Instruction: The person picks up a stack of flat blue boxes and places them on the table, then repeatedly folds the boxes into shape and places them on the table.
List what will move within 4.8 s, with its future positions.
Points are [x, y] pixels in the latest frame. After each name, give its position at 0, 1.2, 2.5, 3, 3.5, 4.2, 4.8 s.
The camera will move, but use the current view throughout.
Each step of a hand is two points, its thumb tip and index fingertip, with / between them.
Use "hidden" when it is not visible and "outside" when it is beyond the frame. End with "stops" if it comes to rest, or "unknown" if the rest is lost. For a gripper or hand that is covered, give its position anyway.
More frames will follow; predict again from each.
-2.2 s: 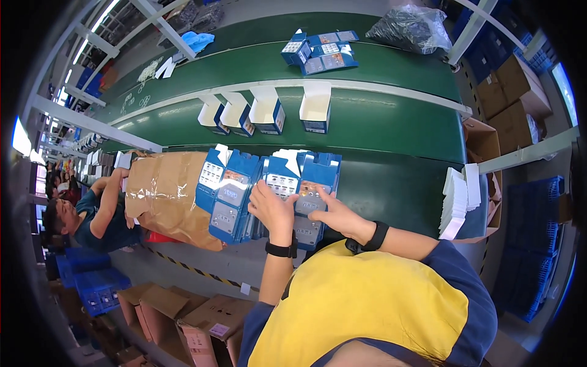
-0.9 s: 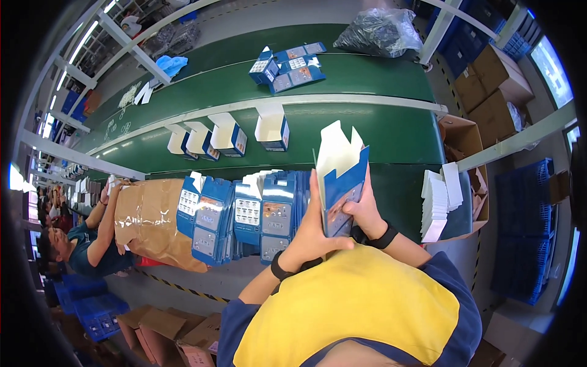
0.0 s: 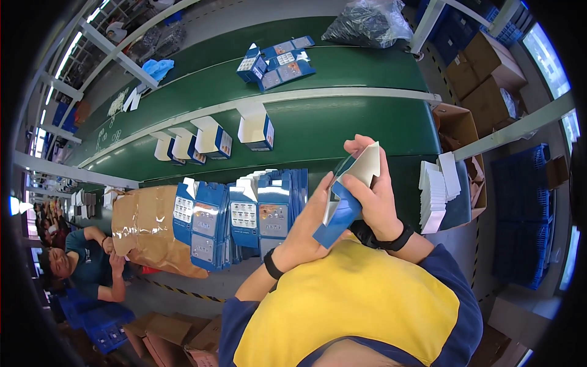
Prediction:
blue folding carton: [347, 195] [331, 208] [281, 121] [247, 140] stops
blue folding carton: hidden hidden [253, 218] [236, 219] [234, 242] [282, 239] [329, 246]
left hand: [341, 233]/[327, 185] [333, 234]/[321, 196] [248, 205]/[225, 180] [241, 227]/[214, 218] [240, 222]/[230, 204] [295, 233]/[253, 198] [332, 257]/[323, 232]
right hand: [342, 188]/[352, 139] [347, 214]/[339, 176] [286, 141]/[292, 116] [273, 191]/[279, 181] [274, 266]/[272, 212] [311, 265]/[306, 181] [337, 238]/[335, 190]

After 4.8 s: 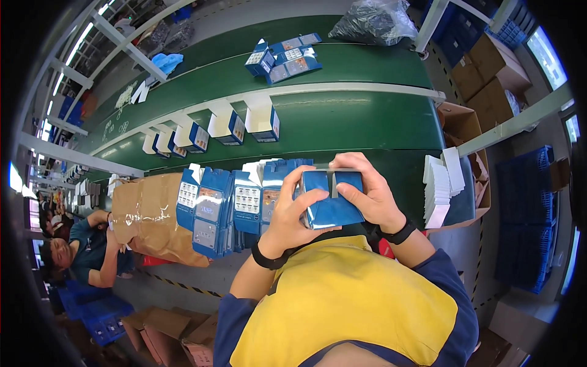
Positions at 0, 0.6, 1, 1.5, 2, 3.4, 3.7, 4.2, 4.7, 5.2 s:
blue folding carton: [332, 198] [285, 217] [285, 184] [273, 98] [219, 116] stops
blue folding carton: hidden hidden hidden [251, 195] [251, 184] [275, 186] [268, 182] [271, 180] [264, 192] [265, 121]
left hand: [336, 225]/[326, 191] [297, 241]/[267, 196] [301, 211]/[270, 167] [243, 207]/[217, 178] [244, 190]/[214, 167] [287, 208]/[275, 177] [282, 204]/[250, 157] [286, 209]/[244, 151] [258, 207]/[254, 198] [234, 221]/[212, 196]
right hand: [340, 197]/[337, 149] [289, 213]/[282, 167] [325, 149]/[317, 122] [271, 118]/[292, 86] [272, 188]/[275, 170] [290, 180]/[287, 137] [281, 184]/[269, 154] [275, 177]/[268, 136] [291, 161]/[279, 156] [270, 138]/[284, 108]

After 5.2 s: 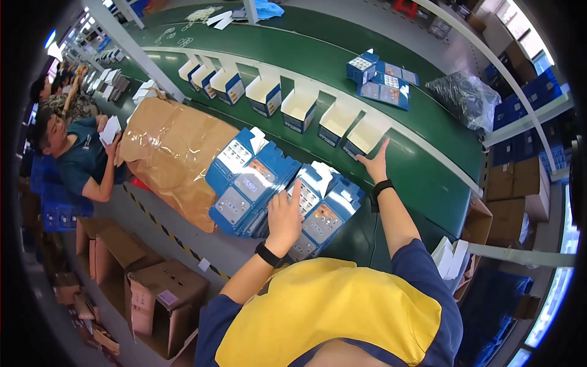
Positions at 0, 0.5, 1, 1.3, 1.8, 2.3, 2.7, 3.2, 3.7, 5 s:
blue folding carton: [365, 138] [395, 137] stops
blue folding carton: [316, 209] [348, 209] [423, 237] [427, 234] [439, 220] [440, 221] [435, 231] [428, 241] [425, 237] [407, 148]
blue folding carton: hidden hidden hidden hidden hidden hidden hidden [341, 200] [341, 200] [396, 221]
left hand: [300, 219]/[297, 184] [326, 208]/[320, 176] [402, 248]/[395, 204] [389, 239]/[402, 191] [399, 242]/[423, 215] [405, 243]/[426, 200] [400, 242]/[433, 216] [399, 264]/[423, 213] [393, 258]/[427, 246] [384, 237]/[375, 189]
right hand: [362, 156]/[390, 139] [357, 236]/[366, 213] [413, 266]/[430, 202] [432, 267]/[448, 196] [450, 230]/[452, 183] [433, 231]/[437, 200] [425, 218]/[425, 198] [423, 223]/[418, 208] [433, 208]/[428, 183] [375, 262]/[408, 209]

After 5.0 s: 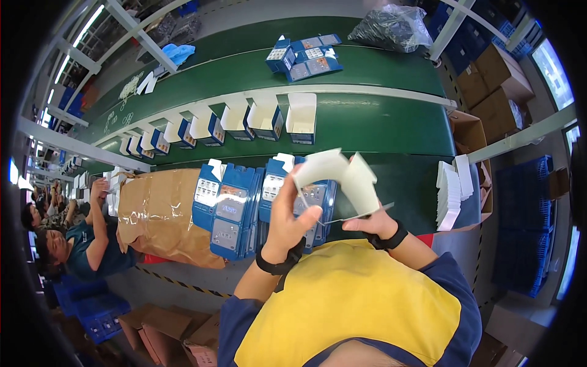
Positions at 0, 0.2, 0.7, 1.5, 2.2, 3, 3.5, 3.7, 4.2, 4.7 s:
blue folding carton: [338, 186] [347, 180] [354, 185] [348, 186] [357, 176] [300, 105] stops
blue folding carton: hidden hidden hidden hidden [290, 182] [293, 187] [311, 184] [347, 177] [351, 178] [355, 169]
left hand: [320, 209]/[301, 168] [355, 235]/[330, 173] [342, 209]/[343, 187] [341, 210]/[339, 175] [352, 201]/[336, 156] [278, 196]/[256, 172] [294, 173]/[283, 161] [337, 207]/[322, 163] [331, 191]/[310, 146] [345, 199]/[345, 172]
right hand: [341, 233]/[345, 168] [356, 229]/[360, 143] [363, 186]/[357, 138] [343, 187]/[338, 162] [381, 137]/[358, 121] [330, 162]/[336, 157] [333, 227]/[336, 177] [345, 213]/[360, 141] [372, 224]/[353, 134] [367, 169]/[354, 127]

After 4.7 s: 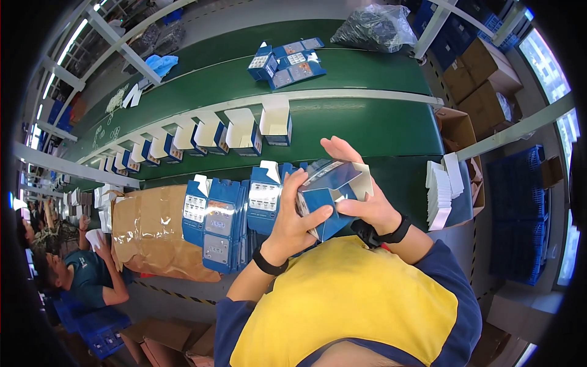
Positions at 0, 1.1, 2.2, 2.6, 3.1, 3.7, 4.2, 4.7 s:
blue folding carton: [332, 195] [323, 218] [327, 234] [291, 182] [284, 129] [233, 131] stops
blue folding carton: hidden hidden [258, 216] [258, 216] [258, 216] [278, 197] [321, 185] [327, 182]
left hand: [327, 219]/[323, 197] [335, 243]/[301, 186] [329, 287]/[303, 205] [284, 211]/[285, 200] [272, 221]/[244, 192] [270, 202]/[240, 184] [329, 233]/[301, 179] [318, 212]/[311, 176]
right hand: [344, 197]/[332, 149] [324, 218]/[309, 175] [348, 204]/[325, 200] [320, 155]/[300, 156] [292, 149]/[307, 118] [307, 223]/[315, 185] [320, 223]/[334, 141] [332, 203]/[328, 140]

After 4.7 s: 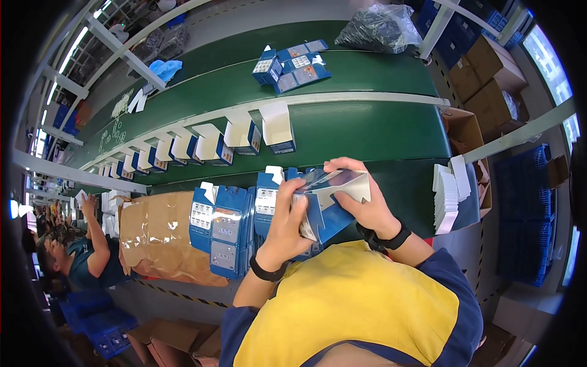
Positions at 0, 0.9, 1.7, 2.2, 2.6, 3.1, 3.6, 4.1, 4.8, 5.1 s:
blue folding carton: [330, 202] [323, 230] [318, 208] [259, 148] stops
blue folding carton: hidden hidden [274, 213] [274, 213] [292, 204] [280, 237] [311, 221] [311, 223] [305, 232] [317, 229]
left hand: [322, 226]/[315, 195] [329, 246]/[315, 215] [309, 222]/[314, 202] [270, 223]/[246, 201] [278, 215]/[252, 201] [264, 230]/[250, 207] [305, 233]/[277, 191] [318, 241]/[309, 224] [308, 246]/[293, 228] [333, 248]/[291, 207]
right hand: [335, 222]/[332, 158] [324, 223]/[314, 196] [337, 165]/[318, 168] [300, 152]/[314, 121] [315, 221]/[320, 193] [297, 264]/[290, 235] [330, 252]/[324, 160] [342, 221]/[320, 169] [305, 225]/[298, 203] [333, 214]/[315, 169]

